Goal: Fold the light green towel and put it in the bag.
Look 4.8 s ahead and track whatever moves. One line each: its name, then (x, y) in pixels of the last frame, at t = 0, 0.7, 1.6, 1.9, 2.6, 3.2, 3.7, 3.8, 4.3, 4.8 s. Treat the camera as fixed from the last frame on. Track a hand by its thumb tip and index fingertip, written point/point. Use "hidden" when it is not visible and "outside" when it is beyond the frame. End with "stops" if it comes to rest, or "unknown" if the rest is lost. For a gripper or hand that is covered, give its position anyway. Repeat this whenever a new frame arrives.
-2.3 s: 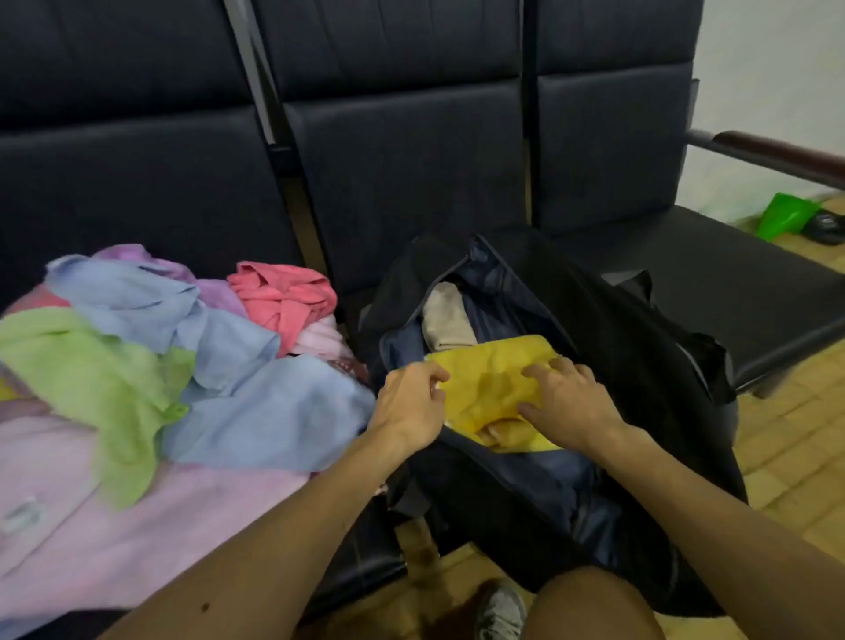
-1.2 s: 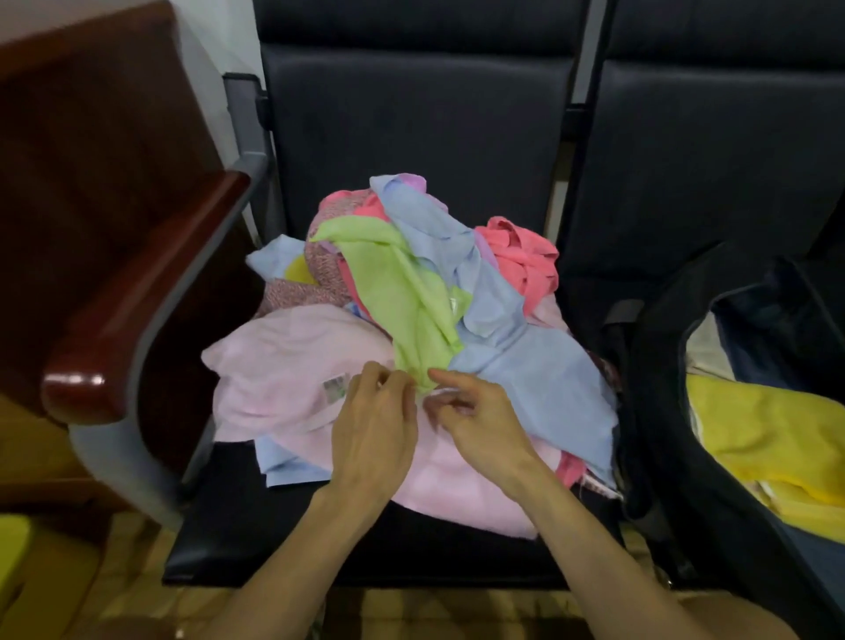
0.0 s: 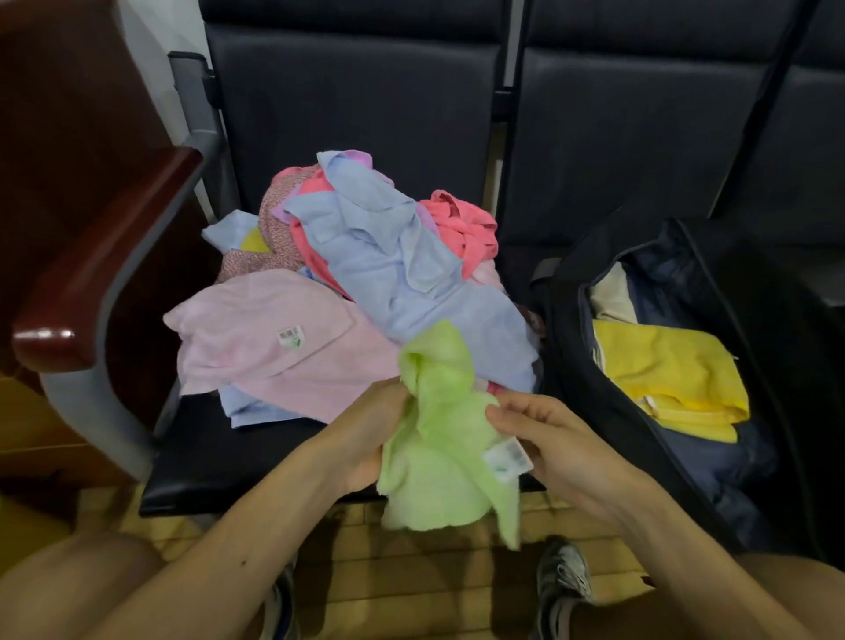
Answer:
light green towel: (446, 435) (451, 427) (453, 418) (466, 415) (470, 448) (457, 472) (450, 449) (453, 447) (475, 435) (421, 444)
left hand: (440, 387)/(459, 398) (421, 350)/(429, 378) (334, 325)/(345, 346) (364, 336)/(374, 350) (472, 387)/(485, 392) (483, 379)/(492, 396) (451, 372)/(464, 400) (450, 371)/(471, 391) (422, 352)/(439, 387) (402, 332)/(413, 334)
right hand: (480, 411)/(461, 414) (449, 511)/(457, 400) (560, 372)/(536, 382) (582, 362)/(559, 362) (493, 385)/(473, 382) (488, 402)/(461, 435) (503, 394)/(507, 377) (494, 392)/(484, 386) (529, 375)/(513, 374) (457, 496)/(431, 467)

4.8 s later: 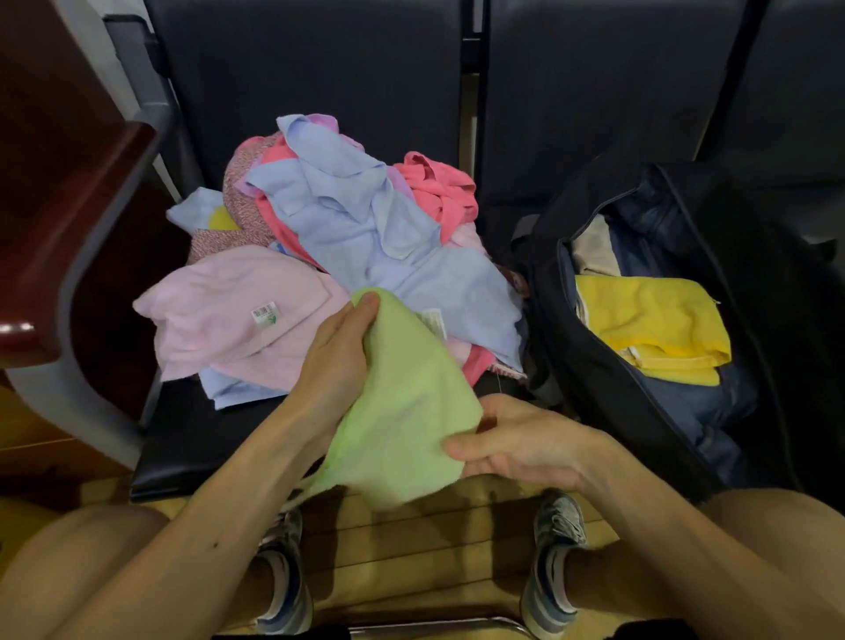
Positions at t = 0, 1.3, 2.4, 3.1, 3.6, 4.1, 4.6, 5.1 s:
light green towel: (400, 409) (458, 426) (455, 385) (475, 381) (456, 396) (463, 372) (460, 397) (448, 427)
left hand: (373, 297)/(386, 299) (415, 379)/(428, 377) (385, 341)/(417, 342) (383, 299)/(435, 326) (431, 373)/(442, 367) (416, 364)/(435, 342) (392, 355)/(409, 366) (448, 412)/(441, 345)
right hand: (436, 456)/(413, 431) (484, 379)/(474, 376) (539, 298)/(466, 317) (495, 371)/(478, 344) (479, 393)/(463, 362) (505, 368)/(490, 342) (510, 368)/(503, 378) (457, 447)/(449, 436)

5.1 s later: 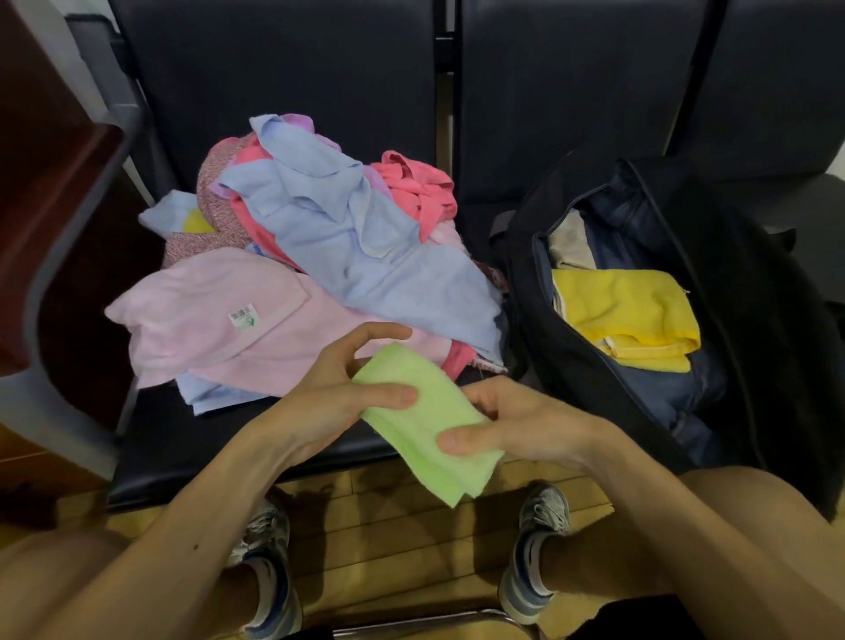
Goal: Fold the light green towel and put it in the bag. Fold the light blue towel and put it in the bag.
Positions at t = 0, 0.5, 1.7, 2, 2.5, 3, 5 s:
light green towel: (426, 422) (454, 375) (597, 243) (602, 242) stops
light blue towel: (379, 261) (379, 261) (379, 261) (379, 261) (379, 261) (379, 261) (496, 424)
left hand: (425, 407)/(416, 341) (452, 348)/(417, 330) (595, 255)/(591, 231) (595, 245)/(600, 227) (440, 258)/(450, 247) (372, 319)/(374, 316) (470, 310)/(414, 401)
right hand: (435, 441)/(428, 431) (468, 382)/(466, 368) (601, 253)/(607, 240) (615, 256)/(613, 240) (463, 272)/(456, 260) (429, 346)/(431, 307) (545, 472)/(456, 396)

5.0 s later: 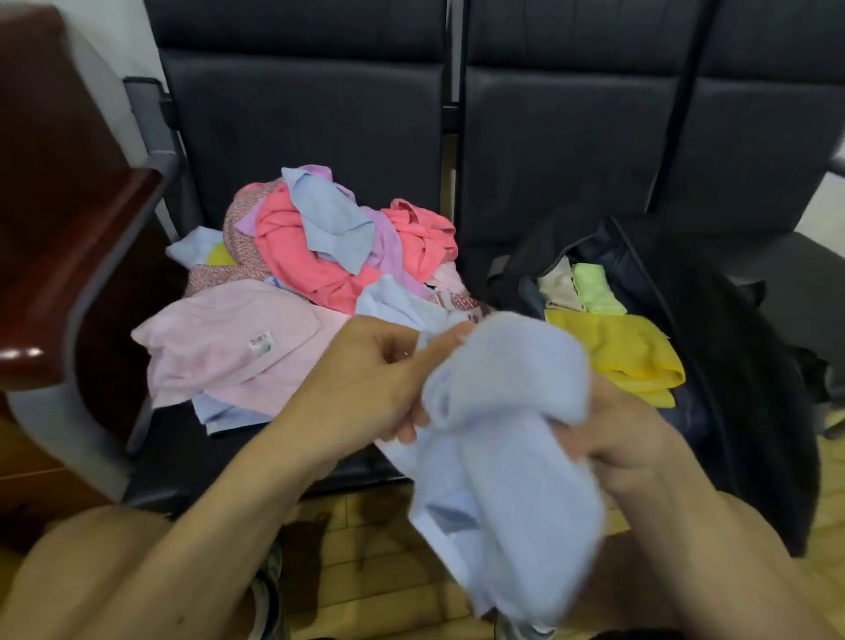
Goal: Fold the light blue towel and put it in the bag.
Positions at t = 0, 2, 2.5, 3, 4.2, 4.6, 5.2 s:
light blue towel: (495, 442) (385, 472) (484, 440) (441, 443) (405, 434) (409, 457) (415, 477)
left hand: (478, 330)/(428, 408) (425, 390)/(440, 422) (396, 505)/(400, 492) (353, 455)/(361, 439) (276, 312)/(286, 338) (386, 359)/(381, 390) (418, 376)/(437, 387)
right hand: (535, 447)/(467, 395) (423, 464)/(404, 449) unknown

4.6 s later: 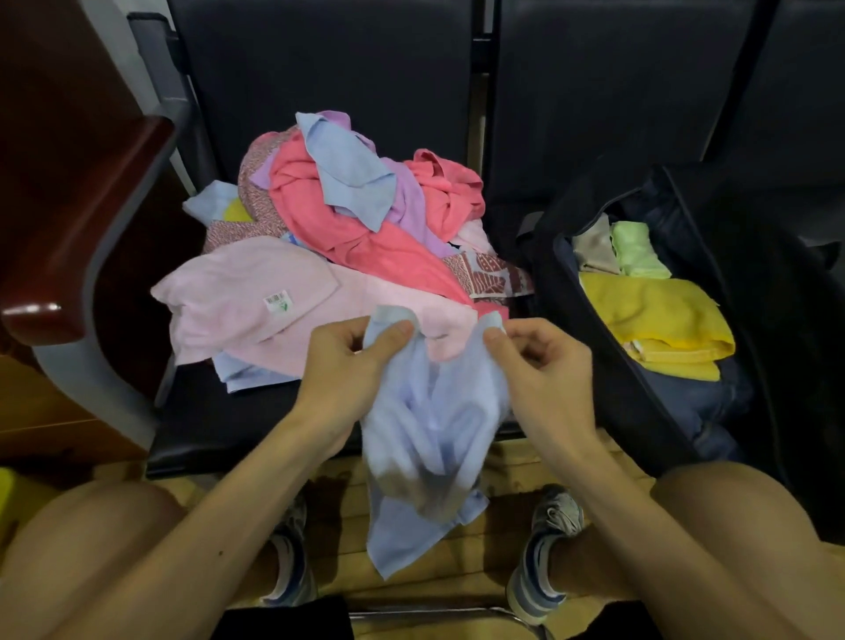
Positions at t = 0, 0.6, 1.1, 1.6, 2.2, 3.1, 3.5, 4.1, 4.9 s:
light blue towel: (429, 422) (432, 441) (427, 449) (432, 427) (472, 399) (414, 394) (376, 398) (511, 415) (418, 454)
left hand: (405, 322)/(400, 355) (440, 342)/(460, 353) (447, 356)/(456, 371) (427, 331)/(456, 356) (373, 300)/(408, 292) (395, 283)/(413, 305) (332, 281)/(360, 283) (396, 304)/(475, 351) (417, 345)/(435, 359)
right hand: (489, 328)/(490, 337) (457, 347)/(450, 346) (459, 379)/(435, 358) (464, 424)/(447, 380) (496, 342)/(526, 342) (437, 480)/(421, 426) (421, 442)/(408, 451) (582, 324)/(512, 334) (516, 384)/(425, 412)

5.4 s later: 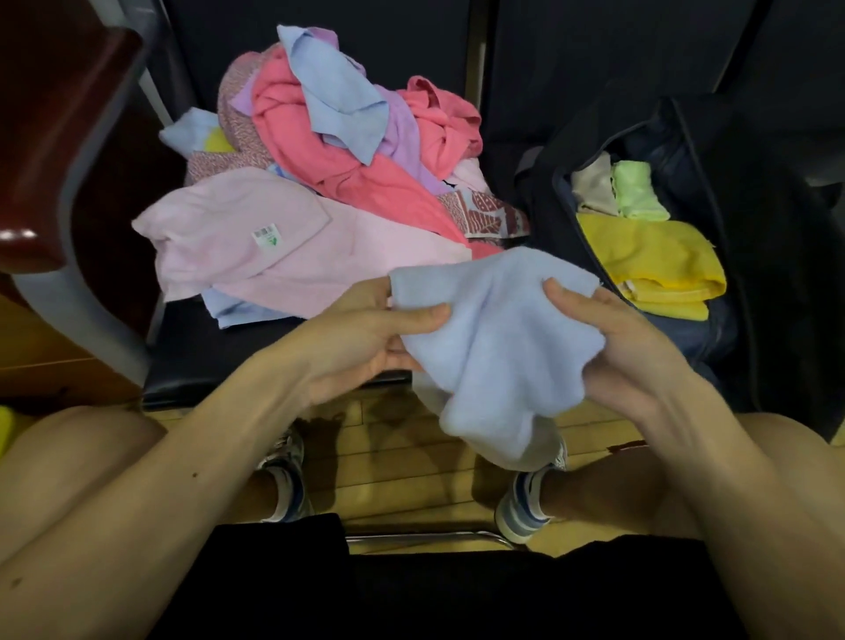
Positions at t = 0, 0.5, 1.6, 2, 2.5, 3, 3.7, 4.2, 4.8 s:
light blue towel: (499, 350) (436, 343) (439, 350) (438, 324) (366, 344) (483, 376) (503, 347) (425, 324) (431, 349)
left hand: (451, 314)/(457, 292) (391, 249)/(382, 233) (397, 284)/(385, 273) (396, 224)/(385, 240) (299, 182)/(304, 200) (329, 215)/(396, 261) (465, 336)/(484, 346) (370, 232)/(342, 202) (397, 308)/(403, 265)
right hand: (545, 286)/(510, 279) (501, 306)/(523, 253) (521, 297)/(522, 289) (511, 289)/(474, 292) (427, 361)/(406, 338) (531, 280)/(482, 270) (567, 254)/(509, 256) (473, 320)/(507, 242) (489, 311)/(496, 291)

